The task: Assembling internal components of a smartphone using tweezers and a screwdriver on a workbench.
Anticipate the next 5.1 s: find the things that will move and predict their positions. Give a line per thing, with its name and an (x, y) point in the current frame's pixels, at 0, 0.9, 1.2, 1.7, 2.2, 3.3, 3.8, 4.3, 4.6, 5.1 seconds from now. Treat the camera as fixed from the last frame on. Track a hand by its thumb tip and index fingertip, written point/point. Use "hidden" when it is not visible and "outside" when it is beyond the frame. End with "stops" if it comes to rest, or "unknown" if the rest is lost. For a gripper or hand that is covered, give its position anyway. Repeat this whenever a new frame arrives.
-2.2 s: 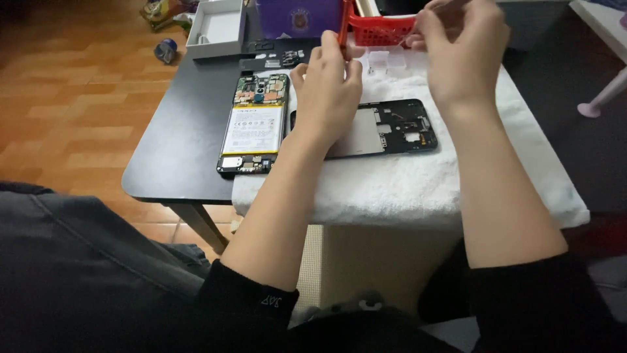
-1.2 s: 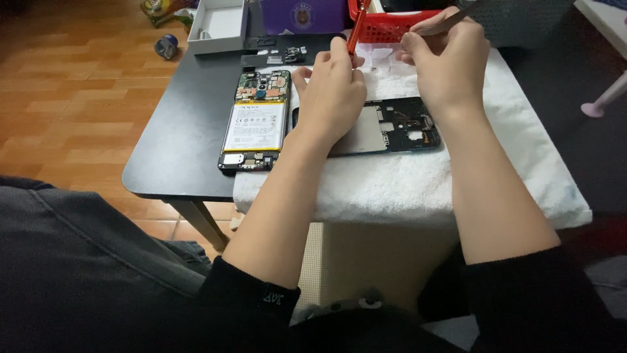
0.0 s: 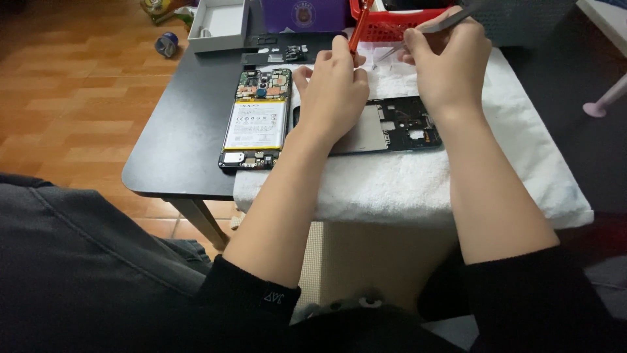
metal tweezers: (443, 24) (441, 27) (438, 27) (465, 13) (461, 18) (431, 23) (448, 6) (432, 26) (432, 28) (443, 27)
tiny black screw: hidden hidden hidden (387, 54) (380, 86) stops
right hand: (405, 27)/(411, 33) (409, 31)/(416, 35) (405, 32)/(410, 37) (431, 20)/(435, 26) (429, 19)/(434, 22) (404, 31)/(402, 40) (426, 10)/(437, 10) (403, 34)/(406, 41) (404, 37)/(402, 46) (411, 29)/(417, 34)

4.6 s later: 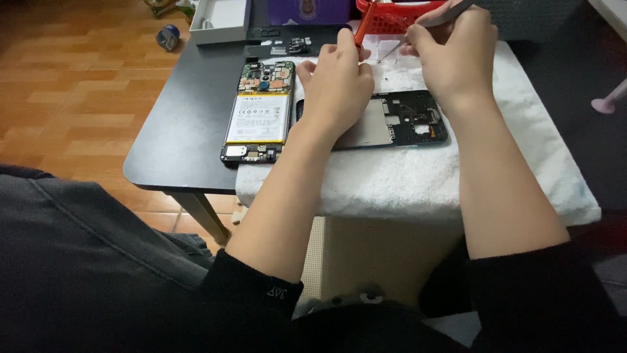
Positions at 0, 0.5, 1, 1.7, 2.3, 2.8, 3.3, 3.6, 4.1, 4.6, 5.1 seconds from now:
metal tweezers: (439, 20) (450, 19) (447, 18) (445, 18) (463, 13) (447, 21) (446, 20) (450, 18) (463, 20) (456, 12) (437, 2)
right hand: (410, 29)/(408, 38) (417, 21)/(424, 26) (415, 21)/(414, 28) (414, 26)/(415, 30) (431, 16)/(432, 22) (411, 28)/(421, 30) (409, 30)/(417, 31) (412, 26)/(418, 28) (427, 30)/(431, 34) (424, 16)/(425, 23) (418, 15)/(418, 6)

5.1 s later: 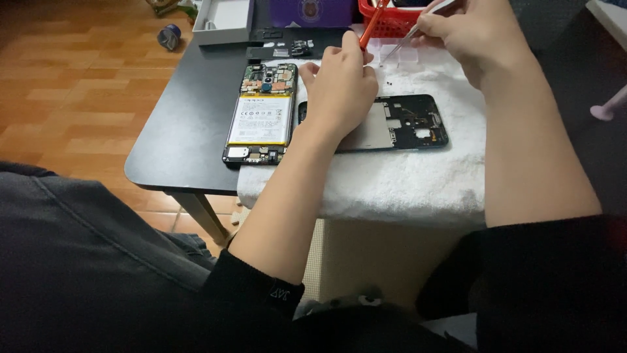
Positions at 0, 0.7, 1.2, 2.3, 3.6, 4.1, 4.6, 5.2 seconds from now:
metal tweezers: (439, 7) (450, 4) (451, 18) (450, 23) (455, 12) (444, 16) (452, 9) (447, 11)
right hand: (419, 19)/(420, 11) (426, 18)/(437, 4) (409, 32)/(420, 32) (410, 34)/(416, 33) (426, 26)/(438, 14) (415, 36)/(419, 25) (421, 29)/(429, 19) (420, 25)/(428, 16)

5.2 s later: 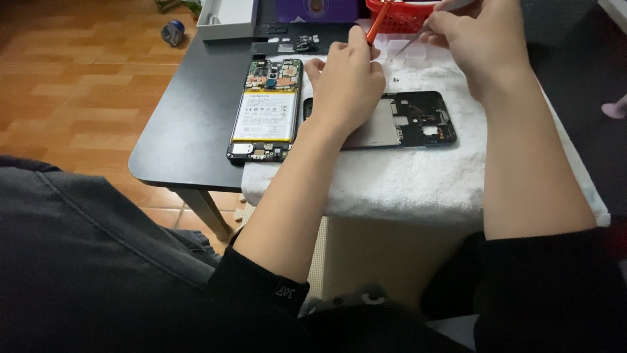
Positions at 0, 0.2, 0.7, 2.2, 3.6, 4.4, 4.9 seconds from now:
metal tweezers: (456, 5) (450, 7) (450, 9) (464, 13) (496, 66) stops
left hand: (364, 72)/(372, 59) (364, 73)/(372, 59) (365, 73)/(372, 60) (369, 69)/(375, 53) (376, 70)/(377, 64) stops
right hand: (428, 20)/(435, 10) (422, 22)/(426, 16) (423, 23)/(426, 20) (438, 32)/(438, 7) (441, 66)/(446, 61) stops

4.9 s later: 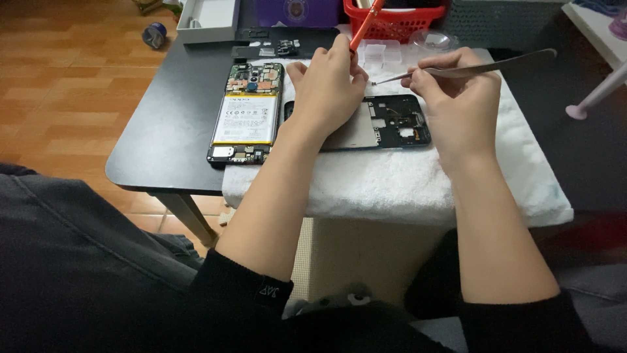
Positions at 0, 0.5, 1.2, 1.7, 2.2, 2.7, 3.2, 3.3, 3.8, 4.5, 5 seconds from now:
metal tweezers: (462, 71) (474, 70) (518, 90) (523, 89) (523, 85) (522, 84) (522, 81) (522, 79) (532, 75) (506, 49) (473, 62)
orange screwdriver: (362, 30) (361, 30) (361, 32) (363, 31) (394, 26) (410, 41) (409, 43) (408, 44) (411, 43) (319, 16) (345, 34)
tiny black screw: (373, 83) (378, 81) (415, 108) (415, 110) (415, 111) (418, 110) (419, 110) (419, 109) hidden hidden hidden
left hand: (355, 74)/(356, 69) (354, 73)/(355, 68) (354, 74)/(353, 70) (355, 75)/(355, 71) (405, 88)/(384, 68) (405, 103)/(394, 84) (404, 107)/(395, 86) (403, 107)/(395, 87) (406, 108)/(395, 86) (326, 51)/(324, 48) (333, 79)/(336, 70)
right hand: (413, 70)/(419, 65) (422, 65)/(429, 61) (480, 89)/(481, 92) (479, 91)/(478, 94) (480, 90)/(480, 88) (478, 90)/(485, 87) (477, 86)/(482, 83) (479, 84)/(484, 85) (492, 77)/(494, 79) (455, 56)/(469, 47) (424, 63)/(444, 56)

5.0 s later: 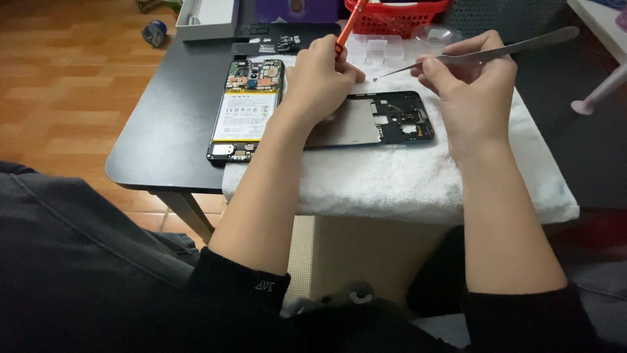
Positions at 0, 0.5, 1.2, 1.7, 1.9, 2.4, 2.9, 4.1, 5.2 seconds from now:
metal tweezers: (477, 57) (469, 58) (471, 57) (470, 58) (472, 58) (475, 59) (485, 57) (474, 59) (537, 58)
tiny black screw: (375, 79) (375, 79) (375, 79) (375, 79) (375, 79) (375, 79) (375, 79) (376, 79) (434, 113)
right hand: (427, 58)/(448, 51) (416, 66)/(438, 56) (418, 61)/(436, 55) (422, 63)/(438, 55) (423, 62)/(439, 53) (426, 62)/(441, 56) (432, 58)/(453, 52) (426, 60)/(444, 55) (498, 68)/(518, 58)

